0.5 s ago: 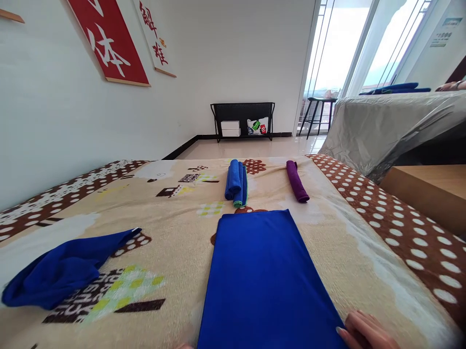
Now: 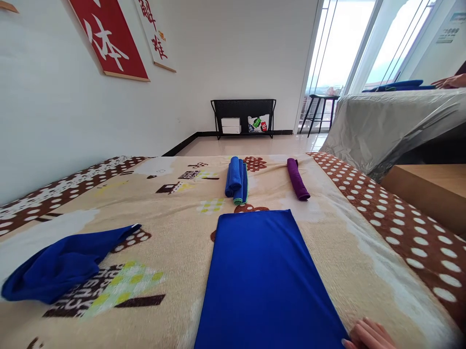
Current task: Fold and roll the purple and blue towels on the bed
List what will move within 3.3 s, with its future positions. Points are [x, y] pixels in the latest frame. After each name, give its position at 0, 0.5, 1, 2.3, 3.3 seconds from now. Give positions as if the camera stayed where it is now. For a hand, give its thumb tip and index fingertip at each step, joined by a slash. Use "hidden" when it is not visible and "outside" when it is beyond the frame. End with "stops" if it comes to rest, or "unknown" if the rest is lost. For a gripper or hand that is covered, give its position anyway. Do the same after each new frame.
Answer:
blue towel: hidden [261, 277] [261, 277] [259, 247] [259, 253]

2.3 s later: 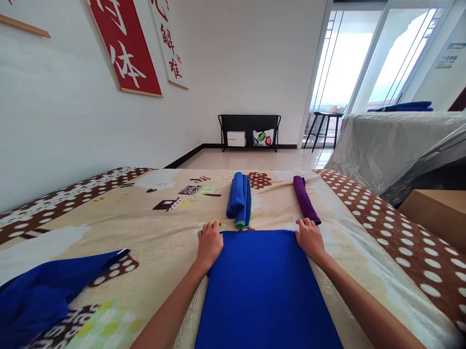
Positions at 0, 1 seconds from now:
left hand: [230, 230]/[226, 225] [244, 288]/[244, 263]
right hand: [290, 228]/[292, 223] [281, 284]/[279, 259]

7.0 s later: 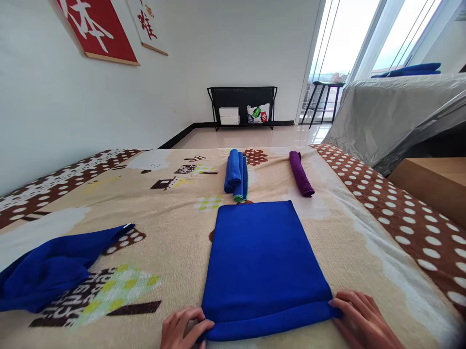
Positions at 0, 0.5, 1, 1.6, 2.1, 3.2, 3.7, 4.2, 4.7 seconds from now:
right hand: [336, 320]/[331, 303] [338, 306]/[341, 317] [281, 328]/[266, 312] [283, 316]/[271, 298] [299, 308]/[288, 284] [325, 298]/[331, 308] [300, 315]/[288, 301] [335, 303]/[322, 290] [330, 300]/[321, 289]

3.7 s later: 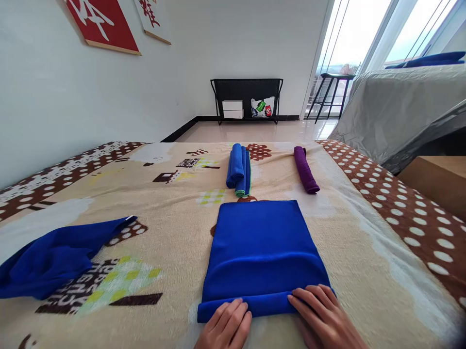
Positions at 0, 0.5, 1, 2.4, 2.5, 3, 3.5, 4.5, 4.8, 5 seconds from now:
blue towel: [263, 262] [263, 261] [263, 266] [263, 262] [263, 262] [262, 262] [262, 258] [261, 270] stops
left hand: [240, 330]/[254, 316] [198, 318]/[214, 302] [200, 313]/[210, 302] [253, 293]/[256, 268] [231, 285]/[232, 261] [212, 325]/[233, 306] [213, 304]/[231, 287] [219, 305]/[228, 282] [258, 302]/[262, 275] [222, 298]/[220, 273]
right hand: [302, 315]/[290, 300] [338, 303]/[325, 290] [333, 300]/[324, 289] [278, 290]/[278, 265] [296, 283]/[300, 258] [322, 311]/[307, 295] [316, 292]/[303, 285] [308, 294]/[301, 272] [275, 295]/[269, 272] [303, 288]/[305, 263]

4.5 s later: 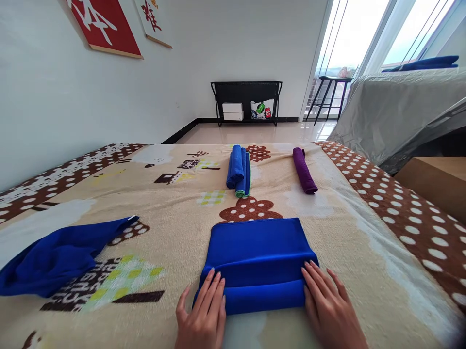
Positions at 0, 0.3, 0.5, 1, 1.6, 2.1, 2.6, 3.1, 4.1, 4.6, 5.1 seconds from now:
left hand: [220, 301]/[228, 279] [258, 299]/[261, 273] [223, 295]/[221, 271] [235, 281]/[237, 258] [214, 317]/[229, 294] [214, 296]/[227, 297] [220, 290]/[222, 268] [240, 288]/[243, 266] [212, 230]/[209, 237] [229, 255]/[235, 233] [204, 302]/[222, 287]
right hand: [306, 291]/[300, 269] [274, 292]/[268, 269] [302, 286]/[304, 261] [289, 279]/[292, 255] [318, 302]/[303, 285] [314, 293]/[301, 293] [298, 281]/[300, 259] [288, 279]/[286, 259] [299, 223]/[300, 224] [283, 247]/[275, 230] [310, 279]/[294, 266]

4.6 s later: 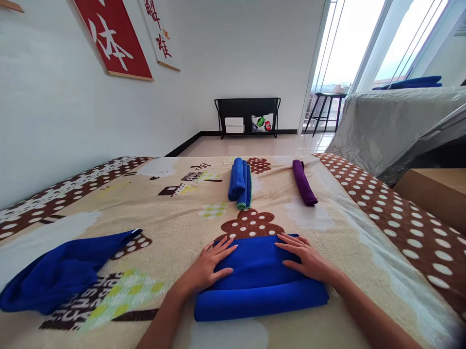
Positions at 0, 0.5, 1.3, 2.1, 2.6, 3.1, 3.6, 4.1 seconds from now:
blue towel: [261, 279] [261, 281] [261, 287] [262, 281] [260, 281] [257, 265] [258, 266] [255, 257]
left hand: [231, 269]/[237, 246] [206, 319]/[224, 302] [253, 322]/[268, 294] [232, 278]/[230, 259] [216, 323]/[231, 292] [242, 278]/[252, 254] [212, 288]/[225, 262] [255, 266]/[258, 242]
right hand: [286, 261]/[277, 243] [313, 295]/[297, 282] [273, 316]/[258, 290] [289, 269]/[285, 252] [313, 306]/[293, 284] [279, 271]/[265, 251] [311, 277]/[294, 254] [267, 264]/[257, 243]

